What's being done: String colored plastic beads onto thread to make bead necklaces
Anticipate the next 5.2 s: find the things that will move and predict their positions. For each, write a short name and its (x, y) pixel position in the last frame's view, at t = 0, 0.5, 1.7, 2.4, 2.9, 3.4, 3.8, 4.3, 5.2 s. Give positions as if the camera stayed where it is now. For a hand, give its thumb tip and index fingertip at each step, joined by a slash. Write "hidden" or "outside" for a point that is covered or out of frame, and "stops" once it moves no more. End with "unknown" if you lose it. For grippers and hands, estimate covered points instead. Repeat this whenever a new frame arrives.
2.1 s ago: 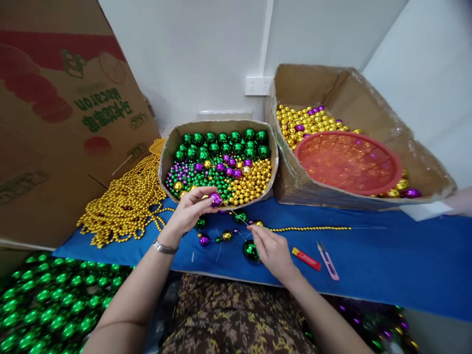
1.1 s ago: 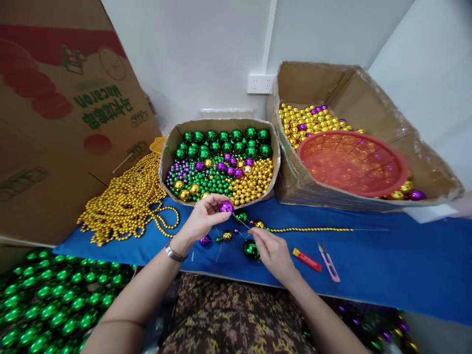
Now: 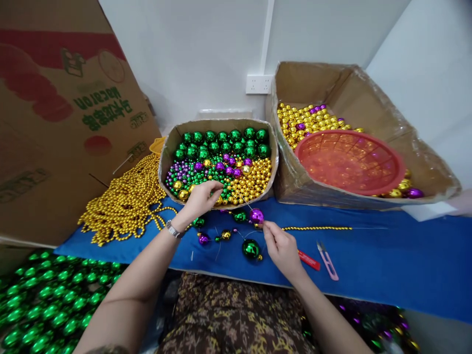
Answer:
long beading needle: (253, 210) (257, 210) (260, 220) (243, 222) (241, 222) (239, 226) (243, 228) (246, 213) (248, 211)
large purple bead: (257, 216) (260, 215) (256, 212) (218, 205) (219, 206) (222, 211) (233, 219) (254, 221) (255, 219)
left hand: (222, 191)/(225, 188) (220, 186)/(226, 186) (258, 217)/(262, 200) (217, 204)/(224, 195) (223, 210)/(224, 196) (228, 214)/(226, 205) (238, 226)/(237, 212) (219, 186)/(220, 184) (232, 193)/(234, 186)
right hand: (266, 228)/(259, 225) (268, 226)/(262, 223) (264, 226)/(256, 223) (261, 239)/(254, 233) (260, 238)/(252, 233) (255, 239)/(246, 237) (253, 238)/(245, 234) (262, 233)/(255, 228) (263, 231)/(256, 227)

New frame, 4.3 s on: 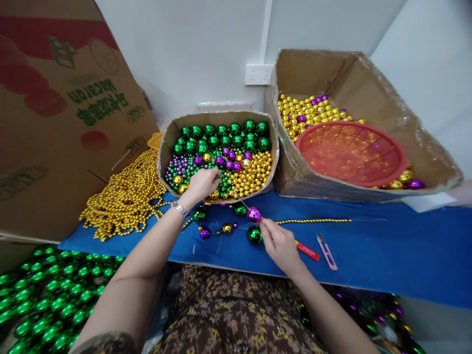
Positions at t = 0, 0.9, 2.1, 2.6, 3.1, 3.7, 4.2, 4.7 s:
long beading needle: (246, 206) (248, 205) (260, 201) (249, 204) (246, 208) (248, 212) (251, 208) (247, 209)
large purple bead: (254, 214) (255, 212) (264, 207) (255, 210) (253, 213) (252, 220) stops
small green bead: hidden (233, 186) (257, 195) (246, 201) (243, 204) (248, 211) (251, 208) (247, 208)
large gold bead: hidden hidden (236, 172) (227, 185) (235, 196) (243, 202) (246, 199) (241, 201)
left hand: (219, 180)/(220, 178) (232, 187)/(233, 180) (239, 172)/(243, 162) (225, 184)/(231, 177) (237, 199)/(237, 187) (232, 188)/(237, 187) (211, 170)/(213, 164) (195, 167)/(197, 165)
right hand: (262, 226)/(255, 221) (263, 224)/(256, 220) (270, 219)/(264, 215) (264, 222)/(258, 216) (261, 222)/(257, 217) (255, 225)/(252, 227) stops

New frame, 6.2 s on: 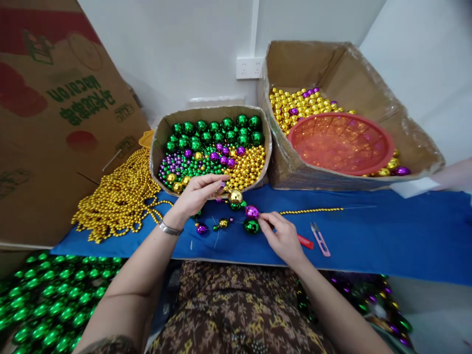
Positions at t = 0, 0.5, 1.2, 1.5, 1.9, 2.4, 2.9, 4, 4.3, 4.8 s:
long beading needle: (244, 205) (266, 224) (290, 209) (289, 192) (383, 190) (394, 197) (404, 185) (296, 185) (278, 185) (263, 193)
partly strung bead necklace: (223, 223) (223, 223) (223, 223) (223, 229) (214, 220) (204, 223) (206, 223) (200, 220) stops
large purple bead: (251, 212) (272, 235) (278, 239) (277, 240) hidden hidden hidden (219, 221) stops
small green bead: (243, 205) hidden hidden hidden hidden hidden hidden (228, 220) stops
large gold bead: (235, 198) (267, 227) (275, 244) (289, 237) (258, 235) (257, 230) (259, 233) (236, 221) stops
small purple bead: (223, 184) hidden hidden hidden (266, 233) (263, 229) (267, 232) (246, 225) stops
left hand: (224, 183)/(229, 177) (264, 220)/(262, 220) (278, 229)/(282, 211) (285, 249)/(283, 241) (261, 239)/(258, 228) (261, 237)/(257, 222) (260, 240)/(256, 223) (230, 160)/(229, 161) (248, 141)/(246, 132) (236, 134)/(239, 135)
right hand: (261, 220)/(257, 219) (275, 237)/(271, 230) (280, 221)/(273, 217) (292, 220)/(282, 217) (364, 205)/(353, 208) (383, 198)/(373, 203) (381, 198)/(371, 199) (291, 209)/(281, 205) (278, 208)/(269, 205) (269, 206)/(260, 202)

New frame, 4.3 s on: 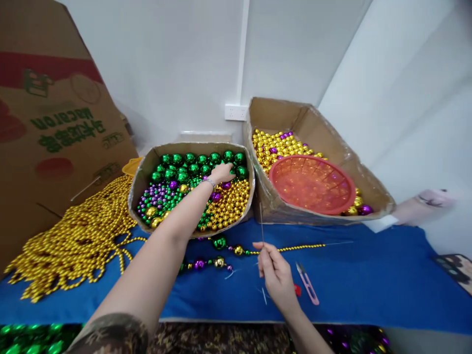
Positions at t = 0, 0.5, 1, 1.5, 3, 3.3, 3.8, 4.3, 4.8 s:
long beading needle: (262, 224) (248, 233) (233, 241) (229, 239) (234, 235) (231, 237) (227, 239) (236, 259) (234, 250)
large green bead: (229, 171) (225, 183) (219, 213) (218, 217) (240, 245) (236, 245) (234, 249) (241, 267) (240, 272)
small gold bead: hidden hidden hidden hidden hidden (208, 204) (215, 219) (234, 259) hidden
left hand: (234, 176)/(233, 167) (222, 174)/(225, 174) (215, 204)/(219, 199) (215, 211)/(217, 202) (186, 201)/(191, 199) (206, 203)/(209, 199) (213, 217)/(217, 215) (234, 254)/(236, 256) (226, 240)/(232, 237)
right hand: (263, 251)/(253, 246) (253, 249)/(245, 243) (245, 264)/(237, 257) (246, 267)/(237, 261) (248, 262)/(242, 265) (245, 262)/(241, 270) (245, 264)/(242, 274) (250, 274)/(249, 276) (241, 260)/(233, 255)

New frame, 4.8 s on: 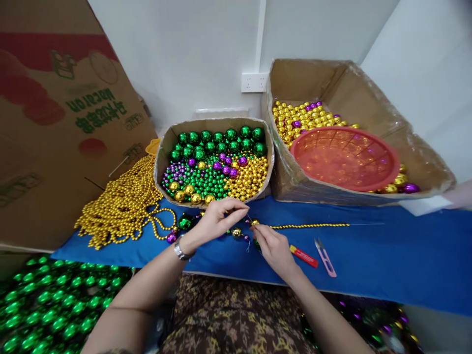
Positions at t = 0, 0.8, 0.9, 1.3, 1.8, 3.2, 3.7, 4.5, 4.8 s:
long beading needle: (251, 220) (249, 211) (248, 211) (246, 212) (249, 218) (245, 210) (241, 208) (251, 211) (240, 212)
large purple bead: hidden (233, 179) (231, 183) (232, 188) (242, 207) (252, 219) (250, 221) (254, 217) (247, 222)
small green bead: hidden hidden hidden hidden hidden (233, 190) (233, 192) (247, 206) (239, 211)
left hand: (243, 210)/(249, 208) (231, 176)/(231, 175) (228, 179)/(229, 181) (229, 184)/(229, 185) (243, 206)/(242, 201) (234, 191)/(230, 187) (232, 191)/(228, 188) (221, 202)/(221, 188) (222, 200)/(222, 190)

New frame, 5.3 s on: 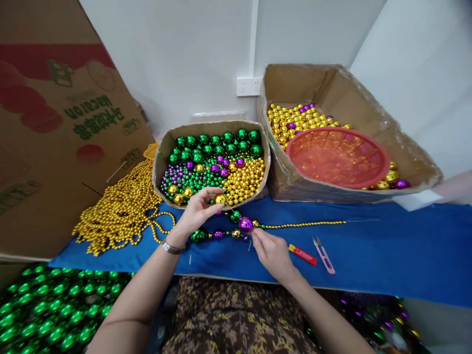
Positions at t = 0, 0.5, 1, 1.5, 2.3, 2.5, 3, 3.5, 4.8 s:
long beading needle: (237, 215) (237, 217) (240, 221) (249, 216) (241, 217) (242, 217) (246, 215) (249, 231) (295, 182)
partly strung bead necklace: (198, 235) (198, 235) (198, 235) (198, 235) (198, 235) (198, 235) (198, 235) (198, 235) (187, 231)
large green bead: (256, 238) (256, 238) (256, 238) (256, 238) (256, 238) (256, 238) (256, 238) hidden (270, 226)
large purple bead: (246, 225) (245, 225) (246, 228) (255, 226) (249, 227) (250, 228) (255, 224) (257, 242) (266, 246)
small green bead: (237, 214) (236, 217) (240, 219) (248, 216) (241, 217) (242, 217) (246, 215) hidden hidden
large gold bead: (221, 201) (225, 206) (231, 211) (243, 207) (233, 209) (234, 208) (238, 208) (248, 232) (270, 234)
small purple bead: hidden hidden hidden hidden (218, 186) (220, 190) (228, 198) (243, 225) (284, 224)
left hand: (224, 205)/(223, 191) (228, 207)/(230, 197) (236, 215)/(231, 203) (199, 168)/(200, 168) (217, 184)/(219, 182) (219, 189)/(219, 186) (232, 201)/(228, 194) (242, 218)/(243, 219) (257, 253)/(257, 243)
right hand: (255, 234)/(249, 236) (255, 233)/(248, 229) (253, 235)/(249, 234) (258, 232)/(258, 218) (257, 233)/(254, 219) (258, 234)/(255, 220) (265, 232)/(260, 219) (265, 241)/(256, 228) (286, 211)/(279, 209)

